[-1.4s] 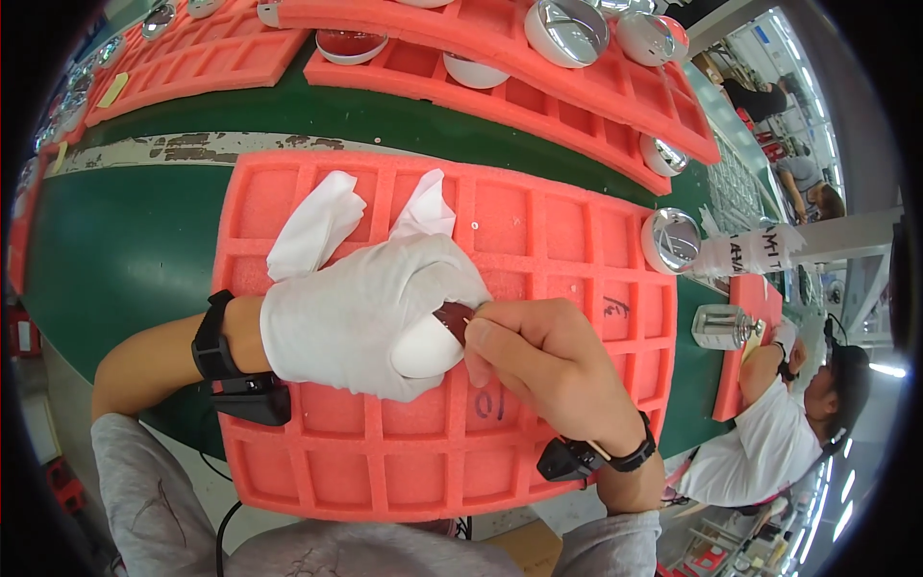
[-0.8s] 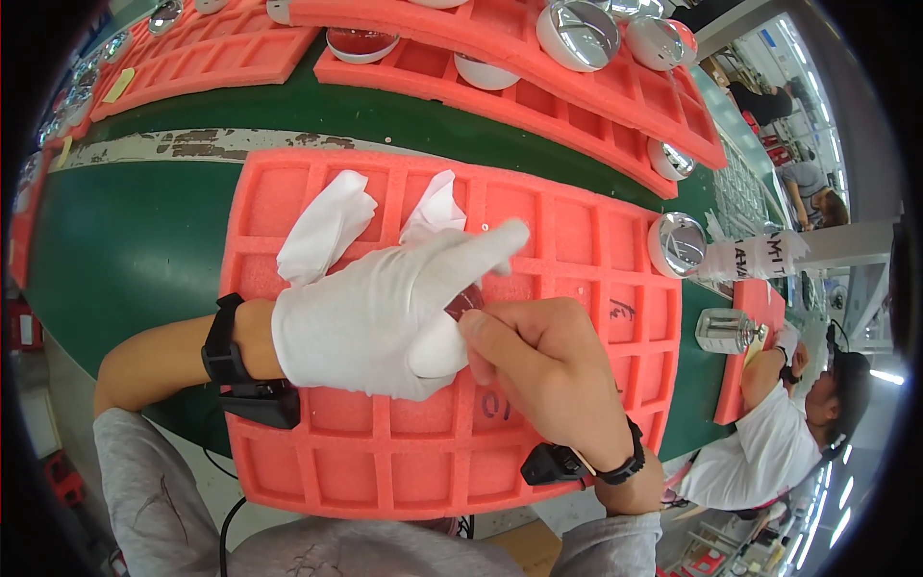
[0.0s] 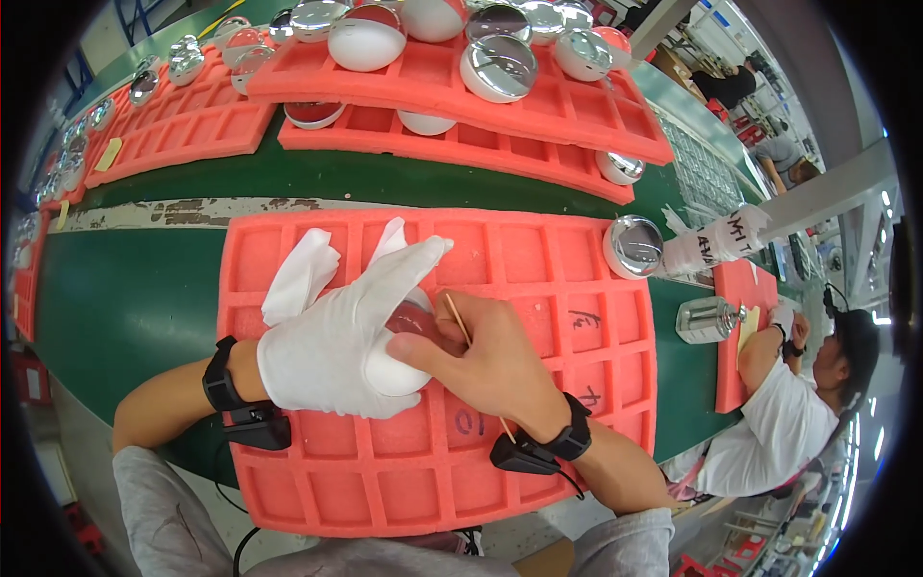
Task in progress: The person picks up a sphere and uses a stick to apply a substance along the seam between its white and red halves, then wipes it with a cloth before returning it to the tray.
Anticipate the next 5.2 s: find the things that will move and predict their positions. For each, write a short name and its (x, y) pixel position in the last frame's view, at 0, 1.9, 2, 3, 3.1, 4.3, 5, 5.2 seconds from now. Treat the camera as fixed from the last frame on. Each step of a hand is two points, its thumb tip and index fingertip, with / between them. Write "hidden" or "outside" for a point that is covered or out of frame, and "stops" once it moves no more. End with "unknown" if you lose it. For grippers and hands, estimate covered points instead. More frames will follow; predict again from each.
white and red sphere: (401, 351) (377, 333) (379, 336) (366, 343) (392, 341) (406, 369) (386, 368) (365, 356)
thin wooden stick: (476, 358) hidden hidden hidden (562, 307) (515, 297) (417, 191) (399, 249)
left hand: (399, 386)/(431, 250) (373, 369)/(402, 307) (374, 367)/(405, 306) (378, 384)/(401, 318) (404, 385)/(427, 312) (417, 355)/(416, 334) (415, 373)/(430, 329) (386, 360)/(405, 326)
right hand: (399, 326)/(445, 347) (463, 270)/(450, 257) (473, 262)/(459, 248) (486, 266)/(417, 237) (531, 277)/(446, 252) (412, 326)/(413, 339) (382, 337)/(393, 332) (371, 325)/(390, 328)

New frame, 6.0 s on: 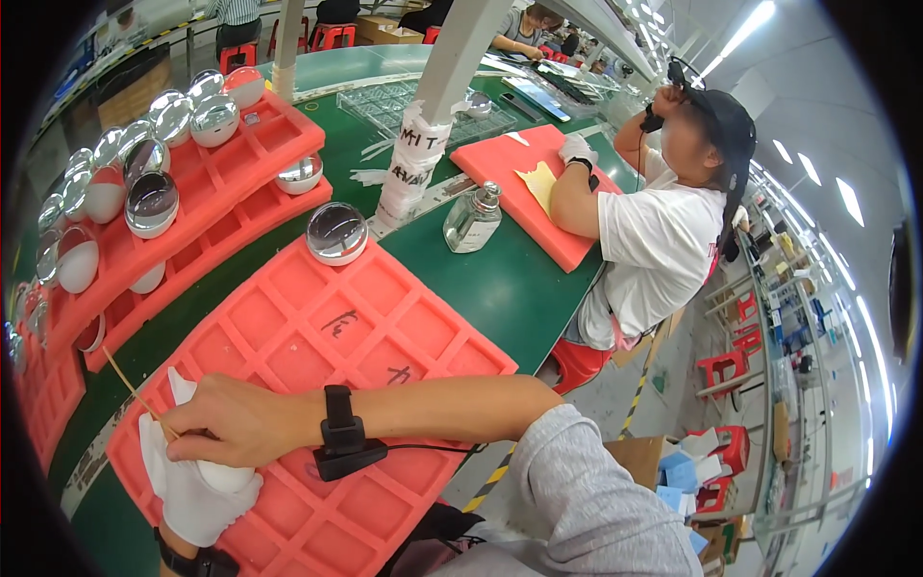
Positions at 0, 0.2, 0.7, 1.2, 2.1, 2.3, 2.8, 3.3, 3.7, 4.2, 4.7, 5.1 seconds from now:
white and red sphere: (225, 473) (226, 476) (228, 470) (238, 464) (237, 465) (237, 463) stops
thin wooden stick: (138, 395) (130, 400) (145, 386) (195, 354) (206, 347) (224, 356) (206, 351) (209, 352) (218, 354) (206, 346) (205, 352) (212, 351)
left hand: (249, 474)/(220, 427) (249, 477)/(217, 428) (253, 478)/(215, 423) (258, 457)/(243, 425) (246, 459)/(243, 443) (240, 457)/(234, 435) stops
right hand: (183, 459)/(203, 451) (184, 455)/(203, 447) (184, 453)/(204, 447) (209, 452)/(212, 447) (209, 447)/(216, 449) (202, 440)/(208, 442) (196, 437)/(201, 442) (194, 439)/(202, 441) (204, 442)/(208, 444) stops

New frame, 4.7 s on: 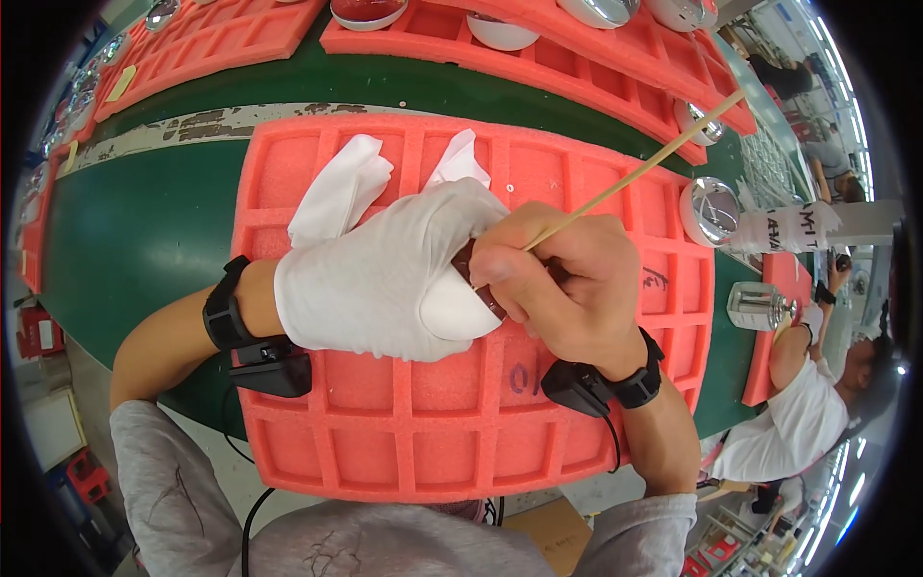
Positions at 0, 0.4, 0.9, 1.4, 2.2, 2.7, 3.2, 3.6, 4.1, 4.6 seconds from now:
thin wooden stick: (613, 189) (626, 200) (625, 194) (616, 191) (610, 159) (482, 169) (461, 169) (461, 165) (463, 174) (510, 162)
left hand: (464, 297)/(477, 255) (472, 301)/(476, 261) (477, 308)/(493, 264) (473, 309)/(490, 268) (471, 303)/(484, 250) (477, 318)/(496, 271) (466, 326)/(476, 278) (476, 330)/(491, 278) (472, 329)/(479, 279) (476, 309)/(490, 276)
right hand: (482, 264)/(475, 271) (480, 266)/(473, 267) (481, 257)/(478, 263) (481, 261)/(481, 276) (468, 247)/(471, 260) (447, 265)/(460, 267) (440, 249)/(455, 243) (434, 257)/(450, 249) (442, 274)/(451, 266) (450, 270)/(456, 266)

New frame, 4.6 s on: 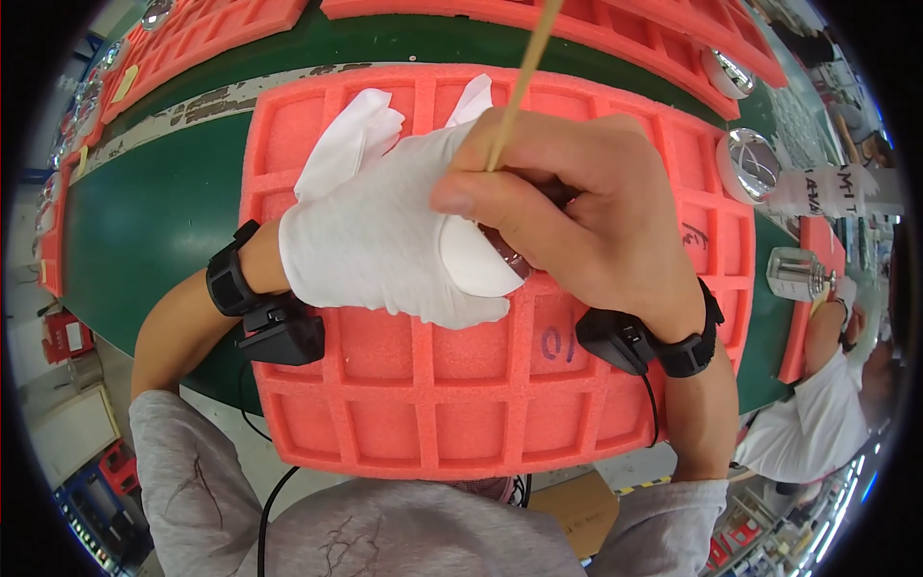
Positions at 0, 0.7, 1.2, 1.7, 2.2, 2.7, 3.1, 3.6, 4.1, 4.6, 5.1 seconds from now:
white and red sphere: (485, 252) (500, 254) (515, 247) (491, 233) (493, 264) (481, 251) (477, 236) (501, 207) (501, 262) (503, 279) (499, 281)
thin wooden stick: (519, 94) (644, 84) (658, 75) (633, 86) (666, 142) (700, 136) (568, 261) (586, 241) (694, 230) (708, 238) (686, 259)
left hand: (495, 265)/(510, 227) (488, 292)/(512, 208) (502, 297)/(522, 229) (490, 293)/(517, 205) (498, 313)/(528, 215) (482, 210)/(514, 191) (464, 145)/(496, 112) (485, 239)/(512, 127) (485, 332)/(553, 195) (491, 320)/(539, 220) (505, 283)/(543, 215)
right hand: (459, 216)/(467, 213) (482, 201)/(485, 213) (487, 220)/(493, 226) (500, 232)/(508, 237) (620, 145)/(581, 184) (641, 120)/(589, 123) (471, 301)/(481, 161) (499, 282)/(490, 138) (679, 183)/(622, 138) (755, 208)/(620, 240) (615, 258)/(554, 273)

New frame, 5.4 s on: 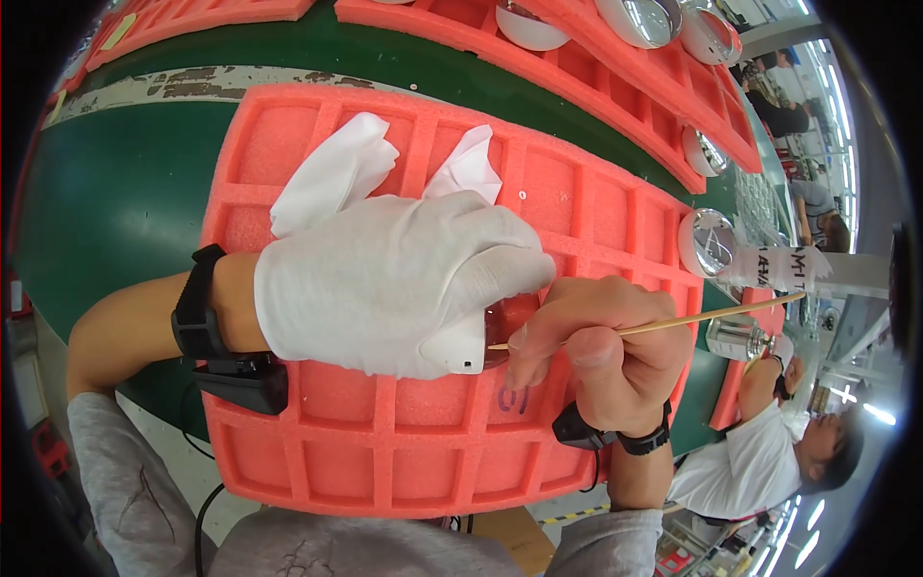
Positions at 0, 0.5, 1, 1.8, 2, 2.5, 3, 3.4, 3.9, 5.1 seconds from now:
white and red sphere: (479, 332) (476, 338) (477, 336) (471, 319) (481, 307) (477, 310) (473, 313) (471, 315) (472, 315) (466, 309)
thin wooden stick: (652, 326) (646, 310) (651, 279) (529, 262) (611, 264) stops
small white cloth: (466, 166) (466, 166) (466, 166) (466, 166) (466, 166) (466, 166) (484, 168) (708, 326) (789, 361) (777, 354)
left hand: (471, 327)/(508, 266) (476, 325)/(504, 269) (463, 308)/(493, 262) (459, 282)/(510, 272) (479, 298)/(525, 281) (459, 388)/(508, 398) (472, 395)/(514, 389) (460, 370)/(528, 293) (457, 366)/(529, 288) (456, 352)/(520, 286)
right hand: (587, 342)/(526, 334) (582, 320)/(527, 303) (572, 271)/(534, 305) (560, 274)/(578, 263) (488, 540)/(452, 571) (558, 221)/(542, 185) (547, 191)/(553, 174) (752, 322)/(750, 311) (789, 367)/(796, 362) (765, 341)/(769, 344)

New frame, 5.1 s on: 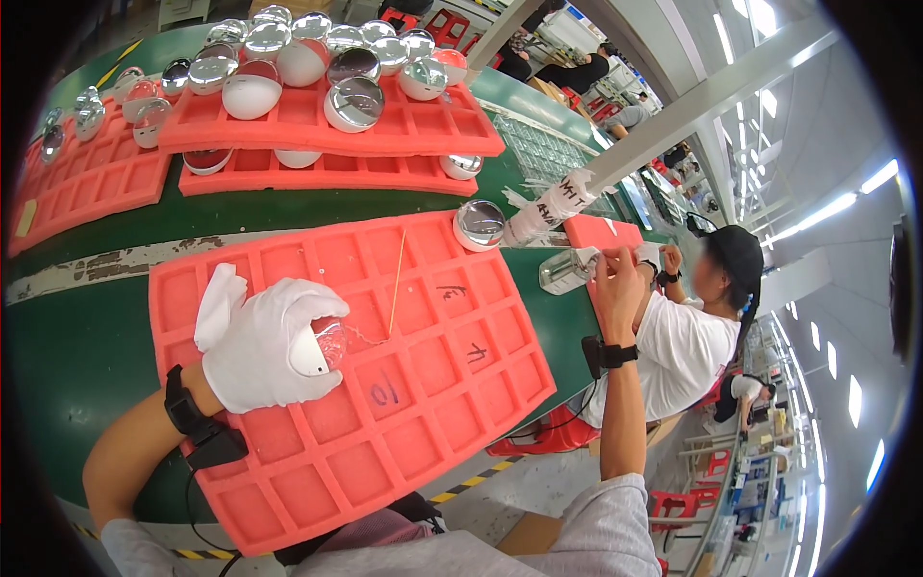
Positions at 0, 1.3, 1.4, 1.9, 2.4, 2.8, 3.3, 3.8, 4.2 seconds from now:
white and red sphere: (317, 346) (320, 331) (320, 331) (321, 344) (316, 322) (318, 326) (299, 319) (313, 318) (320, 346)
small white cloth: (613, 260) (333, 323) (332, 326) (334, 308) (337, 324) (330, 320) (316, 272) (330, 336) (325, 296)
left hand: (329, 377)/(337, 318) (328, 370)/(337, 313) (331, 363)/(343, 317) (337, 354)/(352, 325) (332, 349)/(330, 312) (336, 356)/(336, 324) (330, 346)/(328, 311) (326, 354)/(326, 306) (329, 363)/(326, 306)
right hand: (599, 258)/(605, 257) (369, 336)/(360, 292) (367, 368)/(350, 320) (357, 371)/(331, 312) (374, 406)/(347, 358) (360, 390)/(340, 336) (329, 332)/(311, 280) (359, 394)/(344, 348) (348, 362)/(328, 309)

